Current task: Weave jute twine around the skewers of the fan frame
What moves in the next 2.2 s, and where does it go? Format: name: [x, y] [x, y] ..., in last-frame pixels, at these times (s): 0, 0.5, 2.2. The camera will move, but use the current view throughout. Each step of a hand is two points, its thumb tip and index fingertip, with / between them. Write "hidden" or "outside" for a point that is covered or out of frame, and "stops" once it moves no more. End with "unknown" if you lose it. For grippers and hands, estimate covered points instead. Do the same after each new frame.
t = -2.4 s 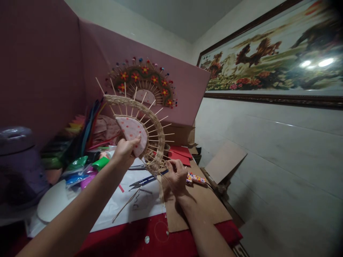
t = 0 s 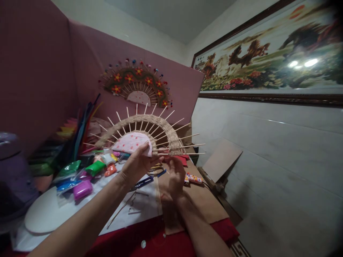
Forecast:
twine-woven skewer fan frame: [140, 134] [128, 132] [147, 142]
left hand: [150, 144]/[158, 144] [146, 144]/[150, 143] [148, 154]/[153, 155]
right hand: [171, 161]/[168, 158] [176, 162]/[177, 153] [167, 163]/[166, 161]

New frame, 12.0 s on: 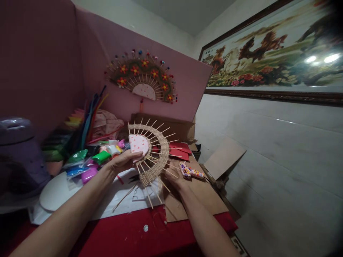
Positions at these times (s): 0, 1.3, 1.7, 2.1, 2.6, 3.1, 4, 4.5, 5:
twine-woven skewer fan frame: [149, 148] hidden [153, 152] [152, 155] [151, 156] stops

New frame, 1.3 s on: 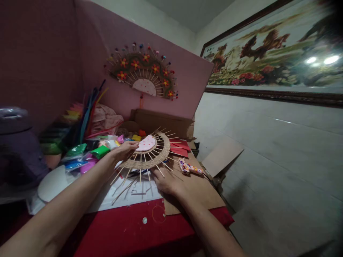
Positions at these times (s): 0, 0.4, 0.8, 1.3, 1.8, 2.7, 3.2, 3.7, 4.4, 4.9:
right hand: [154, 176]/[148, 173] [150, 179]/[149, 180] [153, 178]/[153, 179] [160, 187]/[162, 192] [168, 155]/[164, 152] [145, 175]/[143, 174] [144, 176]/[141, 174] [143, 176]/[141, 176] [143, 176]/[142, 176] [159, 166]/[158, 167]

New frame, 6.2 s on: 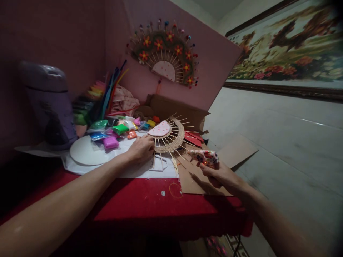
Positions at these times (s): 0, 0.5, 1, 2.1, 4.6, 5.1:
floral-patterned hot glue gun: [206, 158] [237, 180] [170, 153] [165, 152] hidden hidden
right hand: [198, 165]/[198, 168] [232, 190]/[220, 188] [164, 158]/[164, 162] [167, 156]/[168, 156] unknown

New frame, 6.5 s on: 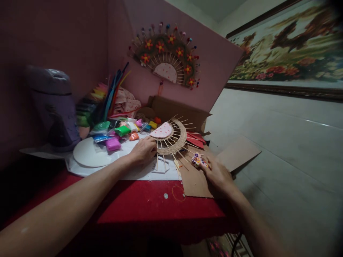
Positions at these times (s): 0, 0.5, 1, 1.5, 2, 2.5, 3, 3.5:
right hand: [203, 163]/[204, 157] [163, 154]/[162, 152] [163, 155]/[161, 154] [163, 156]/[161, 155] [163, 156]/[160, 157] [164, 155]/[161, 153] [165, 155]/[160, 154] [164, 155]/[159, 156]

